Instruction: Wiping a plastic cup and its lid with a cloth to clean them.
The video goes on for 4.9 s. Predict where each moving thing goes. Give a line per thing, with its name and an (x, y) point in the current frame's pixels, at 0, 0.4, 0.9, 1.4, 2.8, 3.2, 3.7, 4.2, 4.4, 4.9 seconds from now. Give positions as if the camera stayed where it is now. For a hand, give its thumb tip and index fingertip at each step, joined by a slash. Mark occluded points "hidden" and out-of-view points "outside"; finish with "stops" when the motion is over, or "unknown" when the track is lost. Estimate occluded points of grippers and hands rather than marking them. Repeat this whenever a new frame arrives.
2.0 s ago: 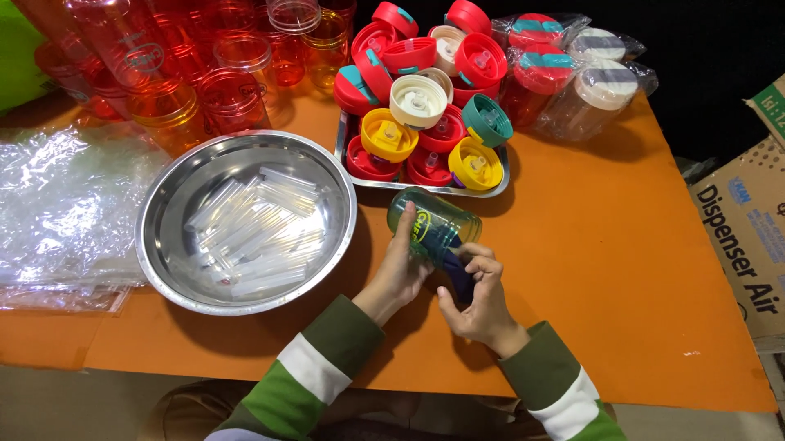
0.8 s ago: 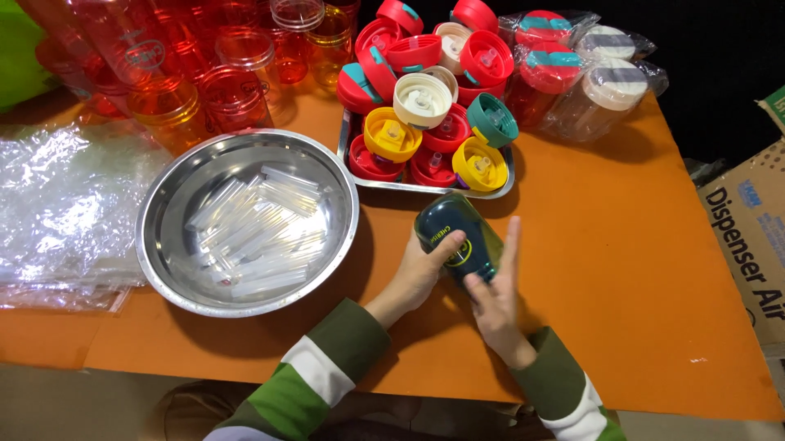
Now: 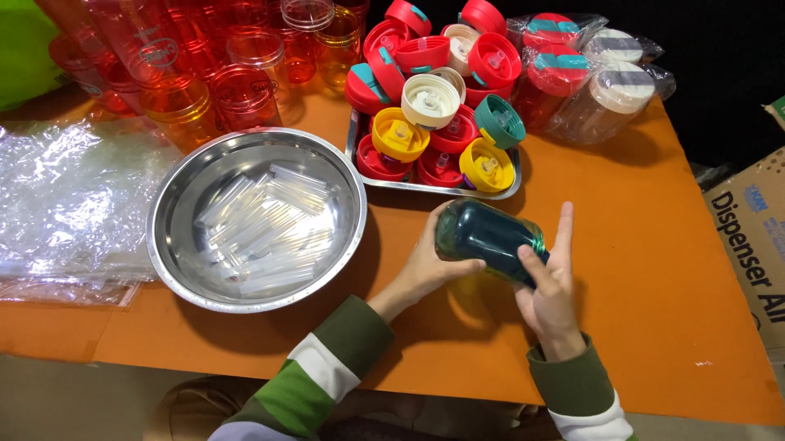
green transparent plastic cup: (489, 240) (479, 243) (496, 245) (488, 247) (477, 236) (470, 235) (461, 243) (481, 251) (478, 252) (461, 247)
navy blue cloth: (495, 239) (482, 251) (501, 243) (491, 245) (480, 244) (469, 245) (461, 255) (488, 245) (483, 250) (455, 257)
left hand: (488, 265)/(458, 200) (476, 237)/(452, 202) (485, 274)/(474, 199) (473, 283)/(470, 210) (464, 223)/(452, 200) (450, 211)/(447, 208) (437, 208)/(443, 224) (473, 271)/(466, 212) (470, 257)/(459, 207) (441, 209)/(444, 220)
right hand: (522, 250)/(568, 206) (497, 265)/(544, 203) (546, 223)/(534, 204) (511, 237)/(518, 194) (480, 263)/(533, 189) (476, 260)/(523, 190) (455, 275)/(510, 193) (546, 232)/(521, 204) (522, 246)/(527, 201) (454, 293)/(488, 232)

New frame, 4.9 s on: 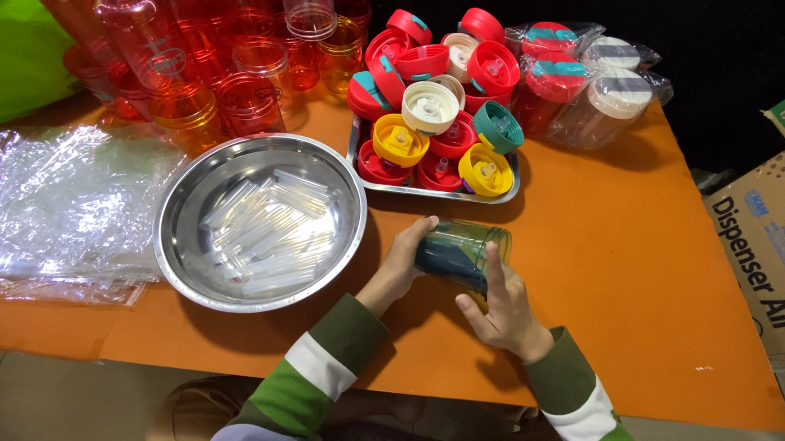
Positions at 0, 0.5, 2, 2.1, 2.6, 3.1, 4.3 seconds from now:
green transparent plastic cup: (461, 252) (482, 254) (488, 254) (493, 255) (465, 248) (486, 256) (483, 240)
navy blue cloth: (455, 262) (485, 250) (491, 253) (497, 256) (483, 257) (489, 256) (488, 242)
left hand: (441, 215)/(444, 225) (471, 268)/(460, 212) (478, 276)/(473, 221) (479, 282)/(479, 227) (458, 226)/(431, 187) (479, 285)/(477, 229) (485, 277)/(459, 194)
right hand: (454, 298)/(487, 238) (543, 248)/(533, 201) (542, 244)/(543, 205) (545, 241)/(545, 206) (483, 271)/(539, 197) (520, 242)/(525, 201) (507, 230)/(522, 179)

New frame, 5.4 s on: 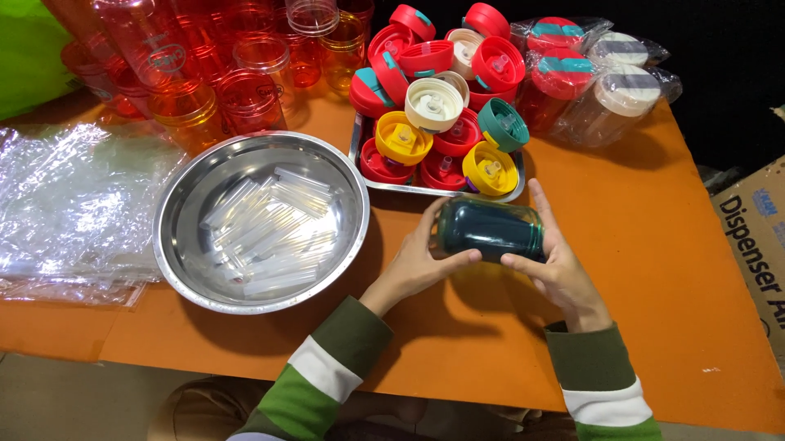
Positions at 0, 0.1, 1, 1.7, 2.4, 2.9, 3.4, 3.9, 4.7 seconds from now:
green transparent plastic cup: (488, 232) (491, 235) (494, 243) (492, 240) (487, 242) (485, 233) (482, 246) (483, 248) (484, 252)
navy blue cloth: (495, 233) (495, 236) (497, 247) (493, 240) (490, 242) (490, 236) (485, 245) (486, 249) (489, 254)
left hand: (484, 260)/(452, 194) (481, 261)/(450, 198) (477, 281)/(474, 204) (479, 276)/(461, 202) (479, 269)/(463, 201) (478, 266)/(448, 187) (483, 285)/(459, 196) (468, 285)/(469, 225) (478, 303)/(469, 220)
right hand: (503, 259)/(535, 179) (502, 265)/(536, 180) (530, 236)/(539, 185) (521, 247)/(532, 186) (510, 254)/(522, 188) (499, 260)/(526, 186) (502, 243)/(516, 186) (509, 234)/(510, 195) (505, 242)/(509, 192)

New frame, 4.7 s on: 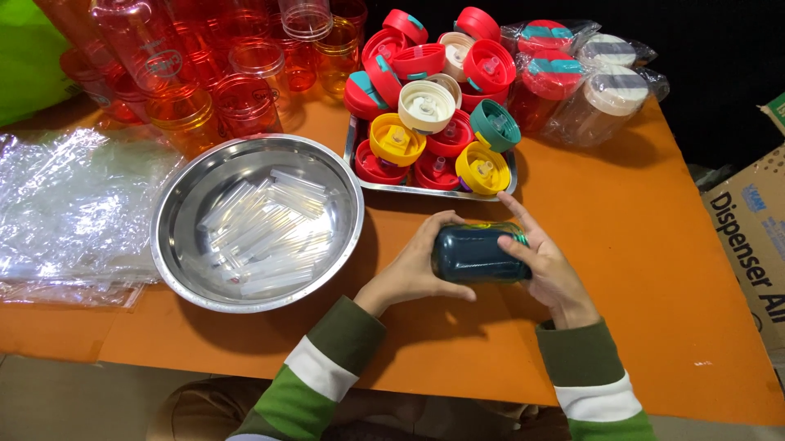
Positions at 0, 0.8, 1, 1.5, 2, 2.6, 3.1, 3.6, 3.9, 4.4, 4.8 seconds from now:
green transparent plastic cup: (480, 252) (442, 213) (452, 217) (453, 224) (475, 243) (469, 238) (475, 255) (471, 227) (478, 231) (456, 254) (456, 251)
navy blue cloth: (485, 254) (568, 210) (484, 258) (579, 237) (467, 237) (496, 225) (495, 227) (499, 235) (502, 237) (491, 247) (484, 244)
left hand: (474, 302)/(464, 221) (440, 209)/(424, 214) (442, 203)/(440, 224) (426, 195)/(452, 224) (444, 213)/(469, 235) (457, 208)/(472, 232) (465, 224)/(483, 249) (450, 206)/(481, 223) (447, 227)/(455, 187) (464, 238)/(480, 227) (439, 220)/(448, 216)
right hand: (500, 242)/(503, 193) (561, 217)/(587, 195) (479, 264)/(478, 236) (586, 249)/(605, 216) (445, 271)/(448, 244) (498, 258)/(485, 215) (493, 246)/(477, 225) (496, 248)/(516, 204) (473, 254)/(510, 217) (494, 266)/(505, 219) (475, 265)/(485, 224)

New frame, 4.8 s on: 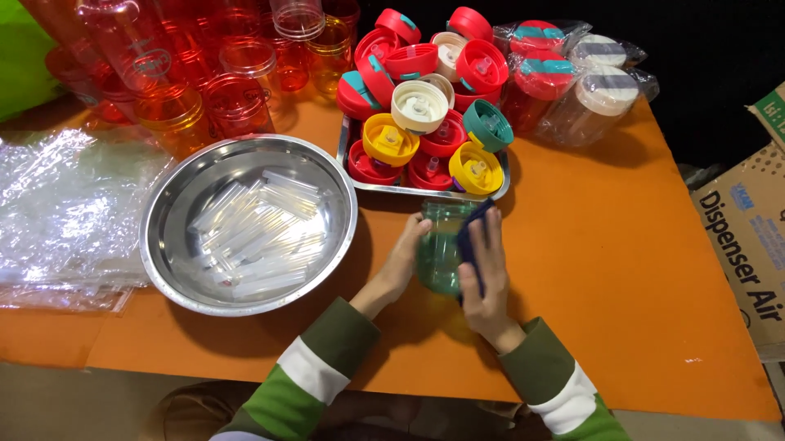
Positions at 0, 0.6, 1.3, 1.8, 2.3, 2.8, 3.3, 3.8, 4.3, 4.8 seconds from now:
green transparent plastic cup: (446, 249) (442, 255) (455, 251) (442, 248) (445, 249) (437, 257) (438, 247) (419, 218) (424, 222) (425, 212)
navy blue cloth: (473, 243) (476, 245) (490, 253) (454, 261) (448, 261) (465, 250) (486, 230) (569, 207) (534, 211) (542, 206)
left hand: (430, 218)/(439, 214) (417, 207)/(452, 213) (428, 211)/(452, 221) (439, 227)/(444, 212) (425, 208)/(439, 213) (434, 219)/(451, 228) (405, 202)/(444, 211) (450, 237)/(395, 185) (455, 243)/(402, 187) (451, 233)/(398, 177)
right hand: (465, 263)/(475, 222) (470, 264)/(484, 216) (459, 268)/(488, 222) (446, 285)/(449, 246) (440, 294)/(435, 262) (460, 289)/(462, 241) (505, 214)/(478, 211) (596, 204)/(582, 197) (556, 201)/(541, 203) (570, 197)/(553, 197)

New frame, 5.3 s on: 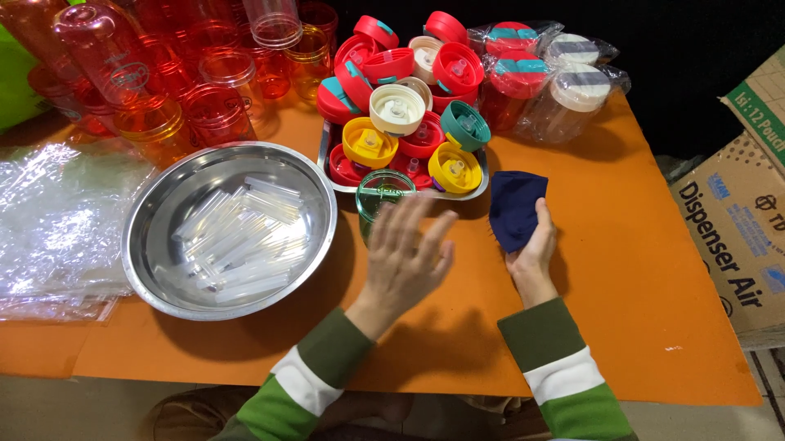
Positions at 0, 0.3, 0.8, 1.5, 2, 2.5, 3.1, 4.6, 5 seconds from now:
navy blue cloth: (515, 208) (528, 202) (527, 203) (532, 196) (527, 214) (525, 217) (537, 224) (474, 233) (477, 237)
teal lid with yellow flap: (465, 125) (465, 125) (467, 127) (483, 255) (464, 246) (459, 248) stops
left hand: (447, 239)/(457, 210) (487, 177)/(495, 156) (470, 151)/(472, 149) (470, 237)/(478, 236) (446, 231)/(457, 238) (443, 231)/(451, 238) (441, 230)/(448, 237) (445, 237)/(457, 239) (438, 231)/(451, 233)
right hand: (539, 203)/(522, 196) (557, 196)/(537, 196) (555, 196)/(532, 196) (554, 202)/(550, 183) (548, 194)/(529, 197) (539, 204)/(537, 196) (544, 201)/(537, 210) (479, 253)/(475, 216) (483, 255)/(474, 221)

